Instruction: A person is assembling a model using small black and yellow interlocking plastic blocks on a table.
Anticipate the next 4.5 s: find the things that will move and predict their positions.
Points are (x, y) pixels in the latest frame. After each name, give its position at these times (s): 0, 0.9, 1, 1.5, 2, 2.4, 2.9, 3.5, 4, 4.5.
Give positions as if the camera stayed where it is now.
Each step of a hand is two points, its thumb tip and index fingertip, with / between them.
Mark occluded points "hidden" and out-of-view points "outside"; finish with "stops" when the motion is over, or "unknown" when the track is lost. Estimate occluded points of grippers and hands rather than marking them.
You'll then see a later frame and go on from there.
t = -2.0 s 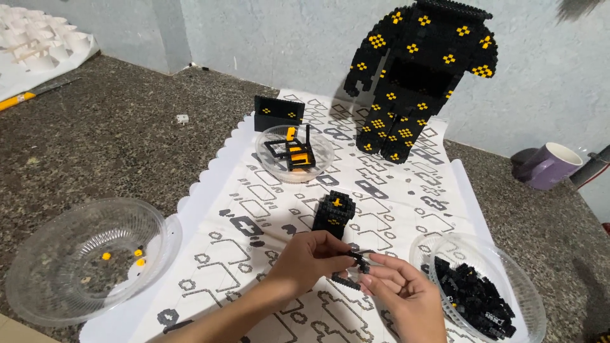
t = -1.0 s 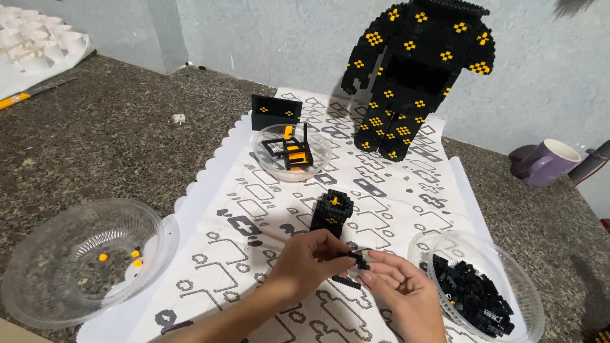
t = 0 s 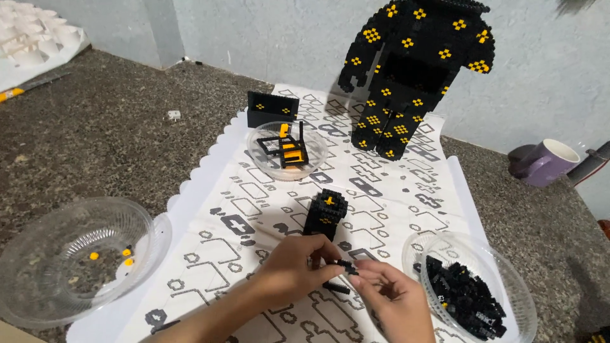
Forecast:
small black block frame with a yellow piece: (341, 273) (333, 283) (333, 283) (333, 285) (334, 291) (334, 291) (333, 290) (333, 289) (330, 284) (330, 294)
small white tissue wad: hidden (332, 255) (336, 254) (348, 255) (351, 267) (355, 271) (339, 256) (325, 284) (340, 260) (348, 277)
left hand: (341, 270)/(338, 262) (320, 253)/(325, 250) (327, 251)/(329, 250) (344, 259)/(340, 264) (345, 271)/(344, 274) (349, 274)/(351, 278) (331, 264)/(334, 273) (324, 287)/(322, 294) (336, 264)/(334, 265) (346, 284)/(326, 292)
right hand: (351, 280)/(353, 265) (354, 290)/(351, 268) (354, 290)/(351, 267) (355, 291)/(352, 263) (353, 296)/(353, 263) (351, 296)/(355, 260) (352, 296)/(352, 261) (351, 295)/(351, 262) (352, 292)/(353, 260) (347, 296)/(352, 260)

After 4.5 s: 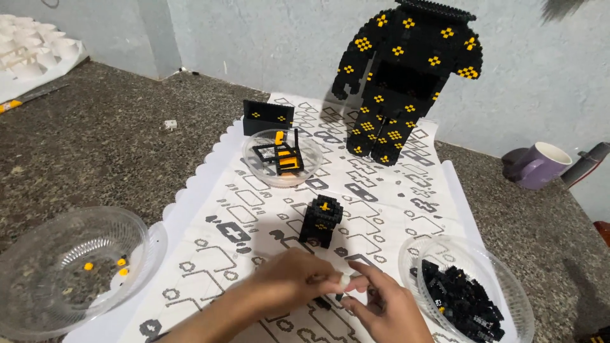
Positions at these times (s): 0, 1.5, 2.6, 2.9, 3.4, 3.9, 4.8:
small black block frame with a yellow piece: (327, 299) (335, 303) (334, 304) (332, 304) (333, 304) (337, 308) (333, 304)
small white tissue wad: (344, 281) (329, 293) (332, 294) (332, 291) (351, 277) (355, 289) (347, 279)
left hand: (342, 288)/(322, 296) (327, 299)/(318, 304) (328, 300)/(322, 301) (331, 299)/(314, 304) (345, 282)/(340, 285) (344, 293)/(337, 300) (339, 282)/(336, 286)

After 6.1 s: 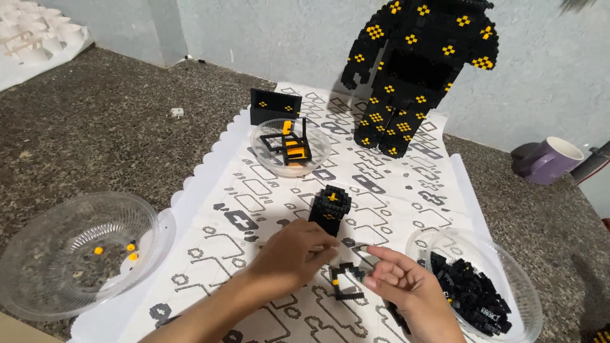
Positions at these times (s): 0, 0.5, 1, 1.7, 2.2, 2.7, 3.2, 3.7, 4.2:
small black block frame with a yellow piece: (347, 282) (340, 259) (342, 268) (345, 266) (343, 269) (343, 260) (339, 244) (346, 257) (347, 260)
tiny black block: hidden hidden hidden hidden hidden hidden (384, 260) (365, 266) (361, 270)
left hand: (337, 252)/(338, 247) (340, 247)/(340, 256) (340, 254)/(339, 261) (342, 254)/(341, 260) (346, 261)/(344, 263) (342, 250)/(342, 258) (335, 231)/(345, 227) (345, 244)/(352, 239) (347, 244)/(352, 242)
right hand: (366, 285)/(367, 251) (396, 266)/(391, 243) (453, 262)/(454, 251) (441, 273)/(436, 260) (448, 253)/(444, 252) (448, 243)/(446, 235) (382, 271)/(380, 251) (363, 279)/(367, 257) (359, 284)/(361, 261)

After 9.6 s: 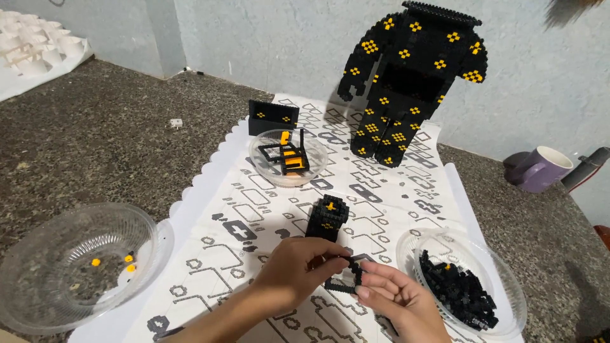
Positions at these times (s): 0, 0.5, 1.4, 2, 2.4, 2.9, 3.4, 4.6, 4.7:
small black block frame with a yellow piece: (344, 274) (346, 274) (355, 263) (355, 262) (355, 262) (342, 275) (334, 285) (329, 290) (329, 289)
small white tissue wad: hidden hidden hidden hidden hidden hidden (325, 257) (344, 261) (344, 259)
left hand: (344, 260)/(348, 257) (345, 260)/(348, 257) (356, 277)/(356, 262) (357, 279)/(359, 262) (358, 279)/(359, 262) (345, 281)/(341, 254) (321, 261)/(321, 258) (338, 263)/(343, 263) (337, 265)/(344, 259)
right hand: (358, 295)/(360, 264) (358, 295)/(361, 264) (372, 283)/(373, 257) (374, 283)/(372, 259) (373, 282)/(373, 259) (348, 303)/(355, 262) (343, 303)/(345, 271) (341, 308)/(351, 259) (341, 306)/(351, 257)

